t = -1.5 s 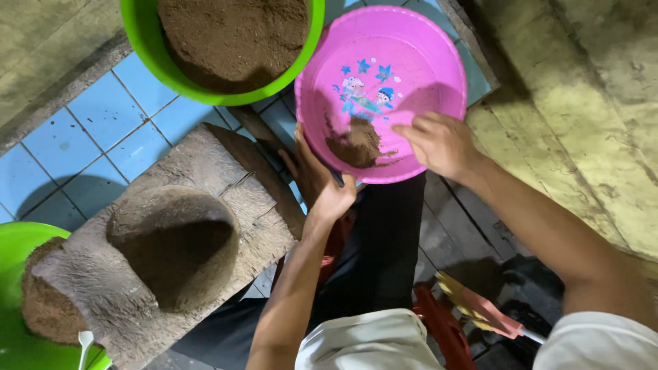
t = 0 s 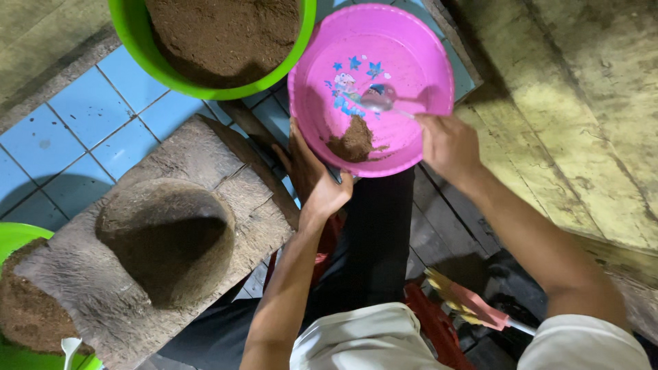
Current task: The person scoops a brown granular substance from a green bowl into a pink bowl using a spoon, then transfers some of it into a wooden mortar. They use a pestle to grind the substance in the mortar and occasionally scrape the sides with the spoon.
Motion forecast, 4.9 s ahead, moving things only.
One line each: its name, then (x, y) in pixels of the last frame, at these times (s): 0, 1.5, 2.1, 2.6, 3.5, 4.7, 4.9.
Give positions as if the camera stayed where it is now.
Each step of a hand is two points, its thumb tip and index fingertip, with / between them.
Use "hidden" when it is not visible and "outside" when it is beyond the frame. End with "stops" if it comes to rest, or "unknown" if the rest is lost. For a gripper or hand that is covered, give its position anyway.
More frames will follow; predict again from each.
pink plastic bowl: (371, 90) (364, 90) (358, 85) (374, 86) stops
metal spoon: (399, 110) (327, 55) (250, 19) (363, 96) (388, 147) (369, 142) (374, 135)
right hand: (427, 125)/(414, 119) (362, 48)/(348, 47) (290, 30)/(280, 25) (390, 108)/(380, 102) (416, 150)/(404, 147) (394, 144)/(381, 140) (401, 137)/(388, 133)

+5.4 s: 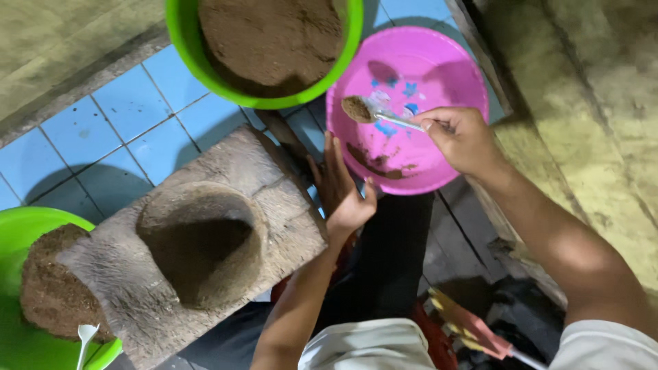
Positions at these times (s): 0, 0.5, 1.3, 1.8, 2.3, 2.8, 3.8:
pink plastic bowl: (407, 110) (394, 104) (407, 108) stops
metal spoon: (390, 118) (290, 57) (383, 136) (435, 162) (422, 136) (410, 147) (413, 156)
right hand: (425, 125)/(410, 118) (321, 66)/(311, 62) (410, 153)/(398, 141) (468, 169)/(459, 165) (454, 146)/(447, 143) (442, 154)/(432, 152) (445, 154)/(425, 157)

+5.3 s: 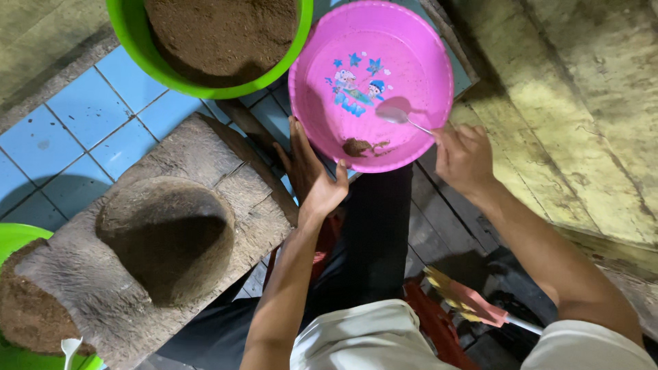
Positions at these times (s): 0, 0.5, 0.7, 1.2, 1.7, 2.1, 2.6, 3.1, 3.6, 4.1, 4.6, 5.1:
metal spoon: (415, 124) (417, 148) (427, 127) (425, 127) (405, 140) (419, 137) (417, 140) (394, 140) (395, 128) (392, 127) (388, 139) (375, 148)
left hand: (344, 165)/(298, 123) (343, 166)/(299, 123) (344, 165)/(299, 123) (368, 170)/(300, 125) (365, 166)/(300, 125) (364, 167)/(301, 124) (363, 164)/(300, 124) (364, 164)/(300, 124) (365, 165)/(298, 124) (366, 169)/(300, 123) stops
right hand: (438, 138)/(434, 133) (443, 155)/(439, 152) (458, 138)/(458, 136) (455, 120)/(458, 123) (433, 134)/(437, 133) (453, 128)/(459, 126) (443, 128)/(452, 127) (426, 131)/(436, 132) (425, 118)/(434, 121) (422, 129)/(424, 128) (413, 150)/(403, 148) (398, 146)/(385, 150)

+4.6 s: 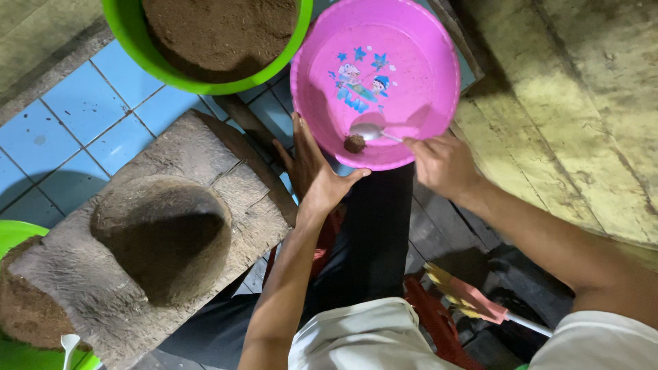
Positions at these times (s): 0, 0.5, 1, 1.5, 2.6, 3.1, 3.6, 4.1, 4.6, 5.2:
metal spoon: (391, 137) (376, 145) (384, 126) (331, 78) (366, 81) (379, 134) (374, 118) (368, 105) (389, 132) (389, 125)
left hand: (367, 169)/(301, 120) (367, 170)/(303, 122) (372, 169)/(300, 120) (360, 158)/(295, 120) (373, 171)/(301, 120) stops
right hand: (415, 148)/(405, 145) (400, 144)/(387, 148) (413, 124)/(399, 122) (367, 73)/(350, 72) (408, 87)/(394, 86) (406, 133)/(391, 135) (410, 119)/(393, 115) (394, 105)/(379, 103) (421, 129)/(408, 133) (425, 123)/(410, 119)

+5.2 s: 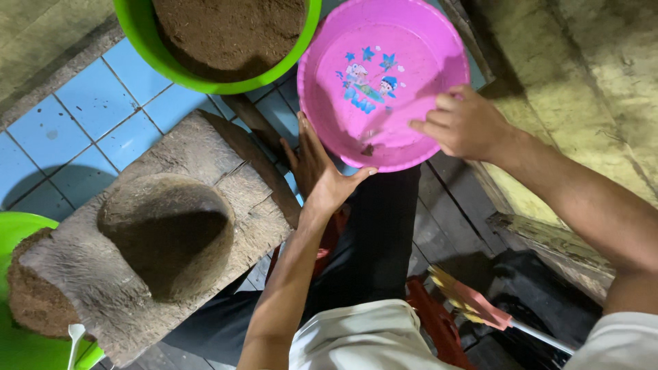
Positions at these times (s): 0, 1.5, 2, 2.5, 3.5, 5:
pink plastic bowl: (383, 83) (383, 84) (383, 83) (384, 83) (365, 75) (384, 83)
metal spoon: (395, 127) (407, 137) (399, 151) (367, 135) (264, 22) (389, 112)
left hand: (377, 170)/(305, 121) (377, 170)/(307, 121) (378, 172)/(306, 120) (375, 171)/(307, 122) (354, 148)/(298, 121) (378, 172)/(302, 121)
right hand: (431, 127)/(416, 122) (436, 144)/(432, 143) (425, 160)/(413, 155) (393, 139)/(379, 138) (298, 26)/(283, 21) (420, 108)/(403, 107)

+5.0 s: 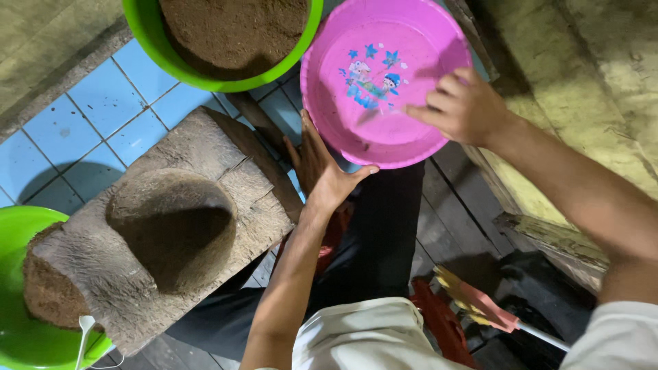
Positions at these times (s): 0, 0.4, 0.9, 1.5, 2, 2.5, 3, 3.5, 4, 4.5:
metal spoon: (392, 110) (375, 117) (355, 71) (364, 52) (389, 58) (404, 104) (395, 127) (410, 127) (415, 144) (388, 145)
right hand: (423, 106)/(405, 105) (410, 112)/(386, 113) (386, 83)/(366, 67) (390, 59)/(376, 51) (418, 57)/(402, 54) (440, 110)/(425, 106) (428, 132)/(414, 131) (443, 141)/(425, 132) (439, 162)/(429, 153) (410, 162)/(403, 154)

